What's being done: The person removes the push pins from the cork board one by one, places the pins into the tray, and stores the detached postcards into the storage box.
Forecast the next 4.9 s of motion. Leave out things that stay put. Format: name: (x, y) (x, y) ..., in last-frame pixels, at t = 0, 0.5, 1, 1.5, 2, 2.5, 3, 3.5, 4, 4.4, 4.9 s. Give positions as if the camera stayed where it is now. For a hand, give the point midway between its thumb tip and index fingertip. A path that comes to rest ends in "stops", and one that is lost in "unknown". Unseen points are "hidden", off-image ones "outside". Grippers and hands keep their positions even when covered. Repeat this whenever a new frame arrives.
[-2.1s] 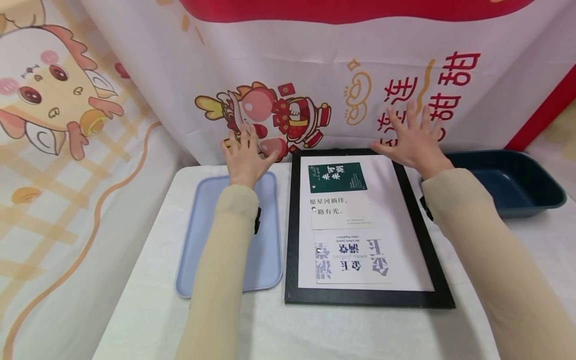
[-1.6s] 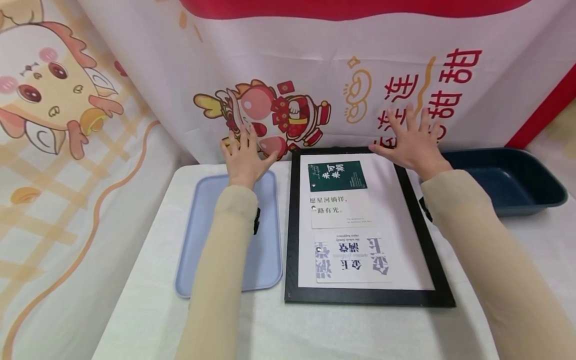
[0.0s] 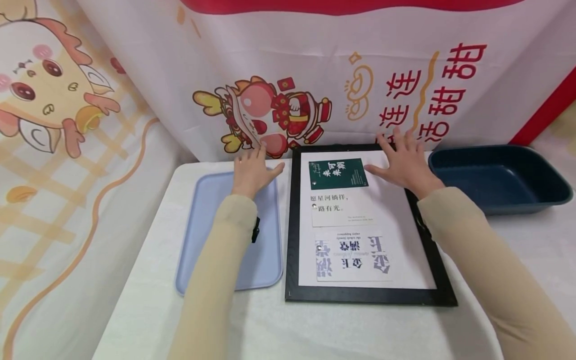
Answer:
left hand: (269, 155) (275, 167) (276, 177) (280, 182) (296, 196) (295, 202) (299, 210) (304, 220) (315, 234) (314, 244) (315, 247)
right hand: (367, 150) (361, 160) (357, 171) unknown

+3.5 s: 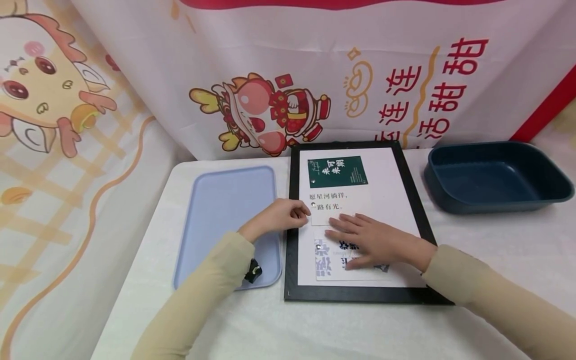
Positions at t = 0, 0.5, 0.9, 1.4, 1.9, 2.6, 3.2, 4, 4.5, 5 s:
left hand: (303, 219) (314, 233) (313, 243) (313, 246) stops

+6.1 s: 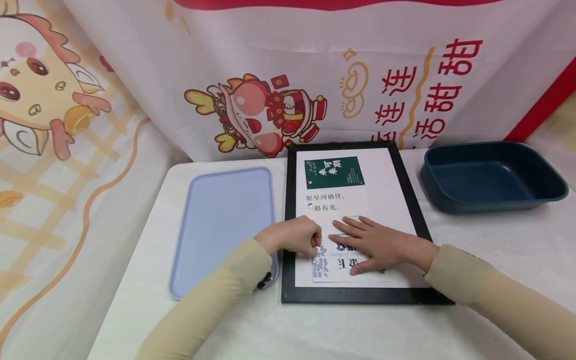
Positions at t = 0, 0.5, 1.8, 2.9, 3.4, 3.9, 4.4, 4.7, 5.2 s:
silver push pin: (316, 248) (316, 248) (315, 247) (313, 216) (290, 194) (265, 193) (264, 196) (264, 196) hidden
left hand: (310, 250) (308, 249) (309, 249) (310, 215) (285, 193) (261, 192) (257, 196) (258, 195) (273, 185)

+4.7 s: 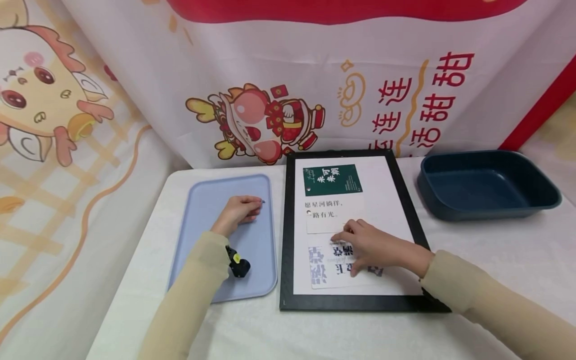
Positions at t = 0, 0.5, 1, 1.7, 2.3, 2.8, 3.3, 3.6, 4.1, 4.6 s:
white postcard with blue characters: (347, 265) (347, 263) (349, 262) (355, 244) (379, 208) (409, 181) (439, 165) (463, 164) (487, 172) (501, 181)
left hand: (257, 201) (272, 191) (289, 193) stops
right hand: (335, 259) (335, 259) (336, 256) (345, 229) (373, 195) (409, 169) (447, 154) (472, 153) (494, 166) (506, 181)

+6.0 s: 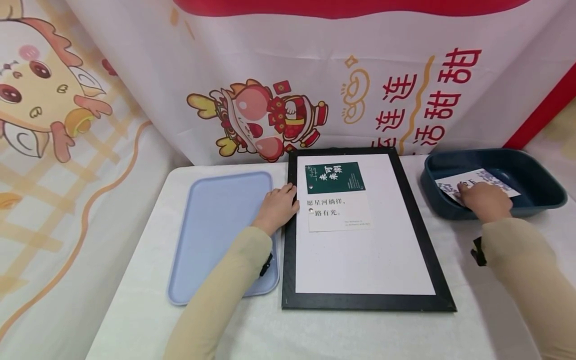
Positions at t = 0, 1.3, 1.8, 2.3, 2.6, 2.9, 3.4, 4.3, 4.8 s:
right hand: (467, 193) (375, 167) (341, 209) (337, 214) (336, 214) unknown

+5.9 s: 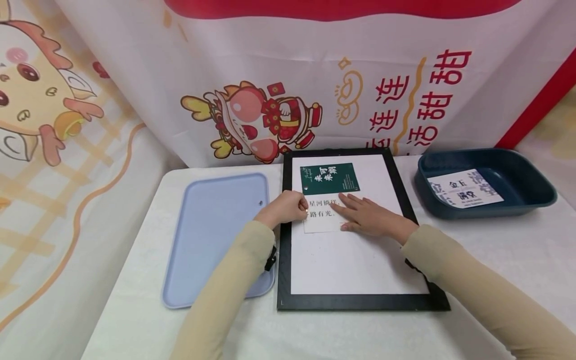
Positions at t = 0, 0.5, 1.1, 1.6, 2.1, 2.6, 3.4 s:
silver push pin: (305, 211) (306, 211) (305, 210) (306, 209) (304, 203) (276, 186) (255, 199)
left hand: (302, 213) (302, 212) (301, 209) (301, 210) (302, 201) (273, 186) (252, 199)

